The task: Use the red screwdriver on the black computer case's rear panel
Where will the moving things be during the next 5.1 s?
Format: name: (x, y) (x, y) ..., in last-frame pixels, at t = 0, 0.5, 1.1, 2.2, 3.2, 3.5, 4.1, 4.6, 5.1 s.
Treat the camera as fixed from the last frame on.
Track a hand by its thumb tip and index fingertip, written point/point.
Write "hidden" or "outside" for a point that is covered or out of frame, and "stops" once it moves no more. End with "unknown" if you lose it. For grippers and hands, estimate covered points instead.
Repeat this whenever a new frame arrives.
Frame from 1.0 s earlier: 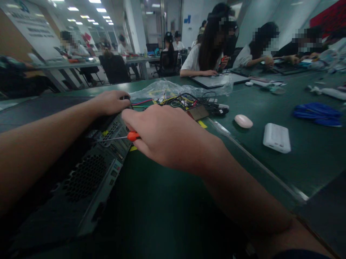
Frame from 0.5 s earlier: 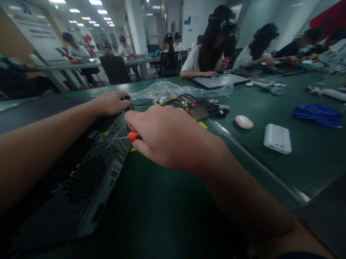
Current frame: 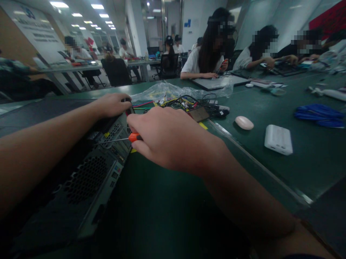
right hand: (138, 133)/(138, 135) (138, 137)/(133, 130) (140, 133)/(132, 129) (141, 135)/(139, 135) (132, 140)/(137, 136) (140, 133)/(135, 133) (140, 133)/(133, 131) (141, 133)/(135, 133) (140, 136)/(139, 135)

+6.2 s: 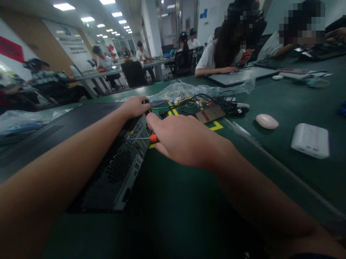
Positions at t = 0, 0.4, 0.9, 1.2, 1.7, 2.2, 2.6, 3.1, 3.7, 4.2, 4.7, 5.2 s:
left hand: (149, 105)/(149, 102) (151, 107)/(151, 103) (149, 110)/(151, 104) (148, 111)/(153, 107) stops
right hand: (159, 139)/(151, 125) (160, 136)/(156, 131) (159, 135)/(160, 135) (158, 137)/(162, 135) (157, 137)/(163, 139) (159, 136)/(151, 124) (158, 134)/(153, 129) (158, 135)/(155, 131) (159, 135)/(159, 135) (158, 136)/(159, 136) stops

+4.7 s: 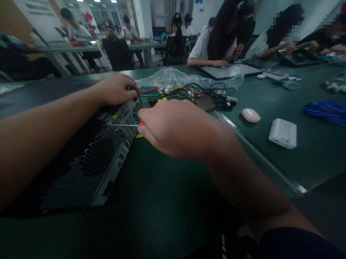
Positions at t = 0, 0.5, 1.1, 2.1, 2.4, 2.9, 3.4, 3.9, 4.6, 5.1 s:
left hand: (136, 93)/(139, 94) (138, 92)/(139, 93) (137, 91)/(138, 93) (140, 94)/(139, 82) (138, 91)/(135, 83) stops
right hand: (144, 124)/(150, 126) (142, 125)/(149, 124) (148, 115)/(142, 116) (149, 117)/(140, 116) (147, 118)/(138, 115) (148, 118)/(142, 118) (145, 125)/(148, 130) (143, 129)/(140, 117) (146, 130)/(139, 117) (149, 119)/(136, 113)

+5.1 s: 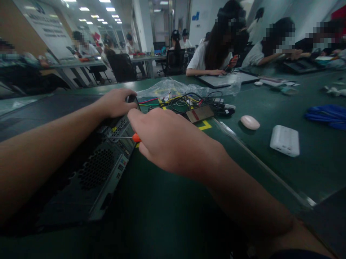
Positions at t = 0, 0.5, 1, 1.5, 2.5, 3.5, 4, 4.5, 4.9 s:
red-handled screwdriver: (136, 137) (134, 138) (137, 136) (140, 135) (137, 139) (143, 141) (143, 137) stops
right hand: (145, 131)/(134, 125) (139, 134)/(133, 135) (141, 133)/(143, 139) (139, 134)/(150, 141) (144, 132)/(139, 133) (144, 142)/(151, 143) (141, 137)/(155, 145) (145, 137)/(147, 136) (144, 137)/(147, 139)

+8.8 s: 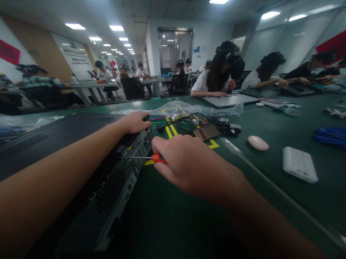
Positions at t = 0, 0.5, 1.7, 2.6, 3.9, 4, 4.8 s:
right hand: (159, 159)/(162, 160) (158, 156)/(159, 156) (158, 152)/(150, 149) (158, 151)/(151, 148) (161, 150)/(152, 148) (160, 150)/(152, 148) (160, 150)/(155, 151)

